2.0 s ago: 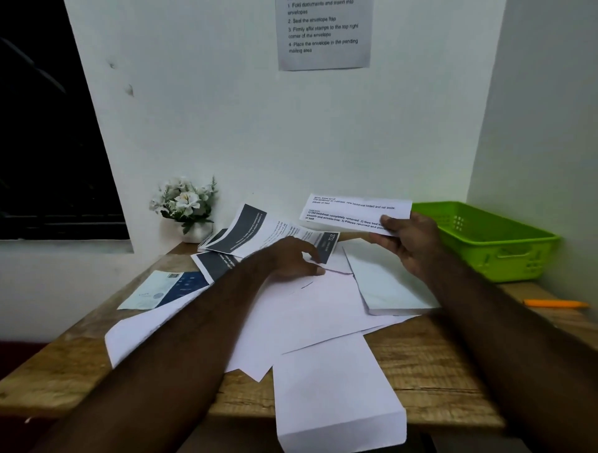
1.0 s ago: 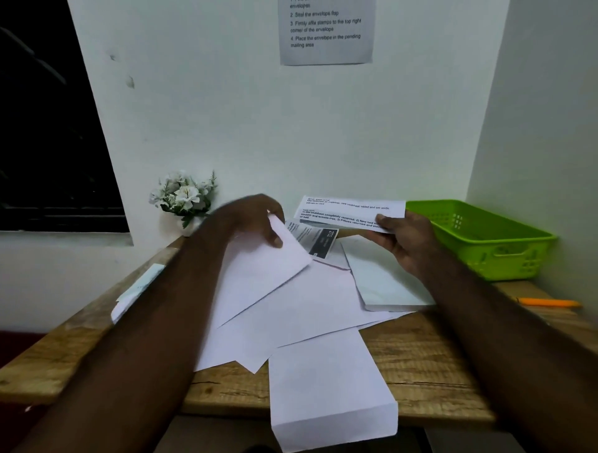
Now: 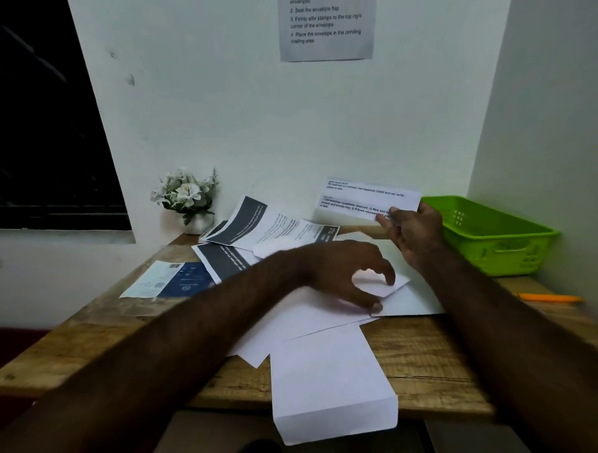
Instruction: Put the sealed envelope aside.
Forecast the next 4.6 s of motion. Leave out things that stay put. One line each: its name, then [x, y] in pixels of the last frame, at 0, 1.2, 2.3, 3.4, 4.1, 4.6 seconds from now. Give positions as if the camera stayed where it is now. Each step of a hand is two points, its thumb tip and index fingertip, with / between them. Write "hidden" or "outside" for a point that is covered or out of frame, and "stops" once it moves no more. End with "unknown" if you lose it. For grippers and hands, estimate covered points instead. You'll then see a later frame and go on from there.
folded white printed document: [368, 201] [367, 188] [363, 209] [367, 220] [359, 220] [352, 222]
long white envelope: [313, 257] [332, 245] [263, 291] [262, 289] [260, 277] [255, 273]
left hand: [378, 305]/[388, 284] [268, 187]/[266, 188] [325, 259]/[307, 247] [327, 287]/[311, 259] [318, 274]/[306, 239] [314, 267]/[308, 217]
right hand: [388, 214]/[391, 203] [393, 206]/[396, 198] [393, 217]/[397, 206] [401, 217]/[403, 200] [391, 223]/[392, 209] [390, 224]/[390, 208]

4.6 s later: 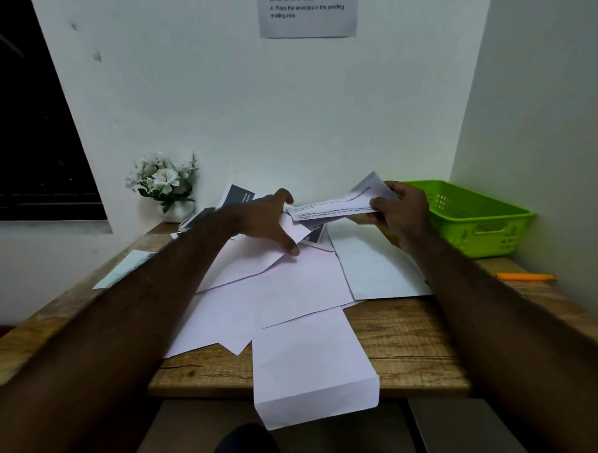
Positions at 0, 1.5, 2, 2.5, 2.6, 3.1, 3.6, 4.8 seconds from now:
long white envelope: [238, 260] [262, 253] [272, 253] [269, 253] [271, 251] [273, 246] [313, 256] [367, 210]
left hand: [298, 252]/[292, 202] [329, 244]/[324, 186] [339, 246]/[345, 186] [342, 233]/[328, 206] [344, 220]/[324, 208] [317, 184]/[313, 170] [303, 191]/[305, 183] [304, 206]/[295, 204]
right hand: [374, 208]/[374, 192] [347, 202]/[349, 199] [341, 218]/[329, 215] [346, 215]/[329, 210] [343, 215]/[331, 205] [348, 188]/[345, 180] [346, 206]/[342, 189] [369, 189]/[369, 177]

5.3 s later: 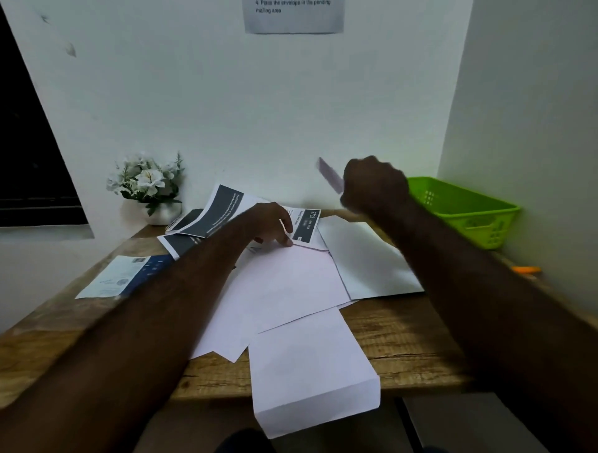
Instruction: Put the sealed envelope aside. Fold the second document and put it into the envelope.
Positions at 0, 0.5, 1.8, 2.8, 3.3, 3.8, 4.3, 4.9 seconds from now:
long white envelope: [336, 180] [383, 241] [360, 237] stops
long white envelope: [278, 266] [278, 266] [268, 249] [285, 192] [259, 187] [244, 240] [238, 260] [225, 255]
printed document with dark bands, numbered 2732: [249, 207] [249, 207] [249, 207] [249, 207] [249, 207] [249, 207] [277, 215] [258, 214]
left hand: [291, 245]/[290, 232] [276, 235]/[279, 230] [283, 202]/[278, 200] [325, 206]/[291, 142] [291, 220]/[301, 162] [253, 262]/[290, 228] [286, 249]/[285, 233] [256, 223]/[248, 227]
right hand: [349, 184]/[354, 186] [338, 230]/[338, 226] [298, 228]/[300, 198] [346, 172]/[338, 176] [333, 196]/[333, 181] [300, 243]/[299, 222] [310, 223]/[320, 230] [301, 230]/[306, 230]

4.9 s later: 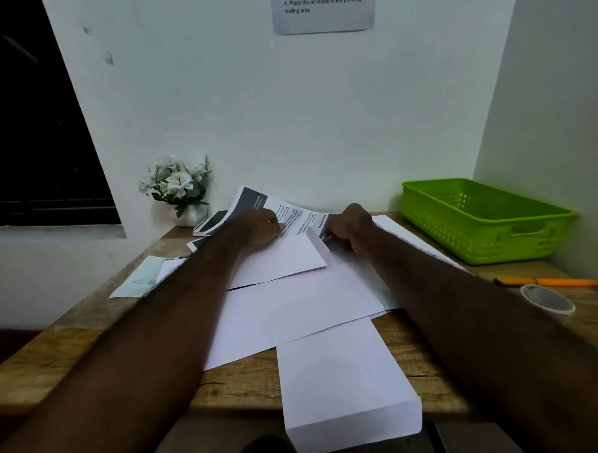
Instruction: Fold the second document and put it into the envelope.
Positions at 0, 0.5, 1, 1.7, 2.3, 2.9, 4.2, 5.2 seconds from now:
printed document with dark bands, numbered 2732: [283, 217] [303, 186] [335, 142] [312, 252] [321, 238] [319, 231] [315, 220] [321, 212]
left hand: [282, 225]/[273, 230] [285, 204]/[272, 198] [265, 150]/[235, 157] [295, 205]/[297, 195] [270, 198]/[286, 199] [285, 199]/[278, 184] [284, 212]/[282, 194] [283, 201]/[284, 194]
right hand: [327, 234]/[332, 234] [359, 186]/[358, 168] [397, 168]/[404, 159] [361, 187]/[361, 183] [375, 217]/[358, 201] [358, 218]/[355, 192] [355, 223]/[348, 202] [368, 200]/[355, 198]

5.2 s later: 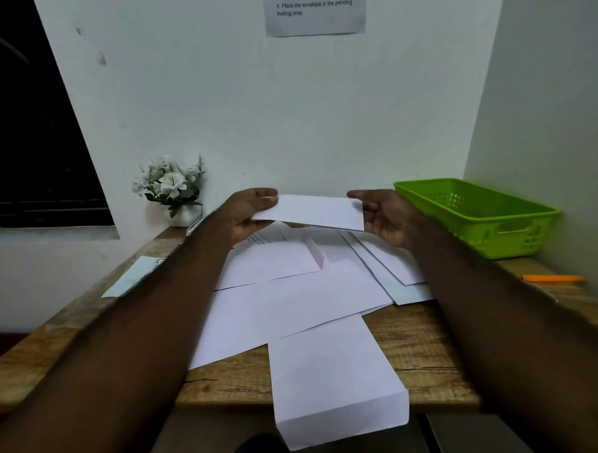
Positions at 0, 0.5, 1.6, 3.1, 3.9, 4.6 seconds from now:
long white envelope: [259, 264] [259, 264] [258, 264] [254, 256] [249, 248] [258, 250]
printed document with dark bands, numbered 2732: [312, 211] [312, 206] [335, 200] [343, 200] [343, 208] [331, 213]
left hand: [276, 201]/[277, 194] [281, 202]/[279, 191] [302, 261]/[307, 250] [300, 261]/[299, 228] [296, 252]/[298, 199] [311, 250]/[312, 199]
right hand: [360, 200]/[348, 198] [345, 210]/[341, 200] [364, 209]/[371, 202] [374, 204]/[382, 198] [384, 202]/[389, 202] [345, 213]/[343, 210]

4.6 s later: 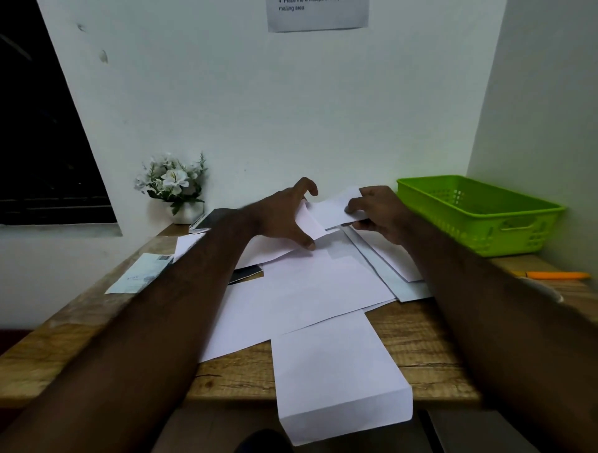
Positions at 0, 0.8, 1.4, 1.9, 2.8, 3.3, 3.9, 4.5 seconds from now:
long white envelope: [260, 247] [271, 249] [274, 248] [279, 249] [283, 253] [283, 251] [281, 242] [304, 223]
left hand: [313, 247]/[314, 196] [326, 249]/[328, 195] [328, 249]/[332, 193] [334, 250]/[339, 194] [332, 256]/[345, 201] [336, 249]/[344, 190] [329, 220]/[308, 166] [311, 183]/[285, 164]
right hand: [347, 210]/[346, 207] [327, 226]/[324, 220] [334, 223]/[335, 220] [340, 228]/[330, 229] [337, 225]/[331, 227] [342, 219]/[319, 217] [313, 201]/[312, 217] [357, 193]/[357, 180]

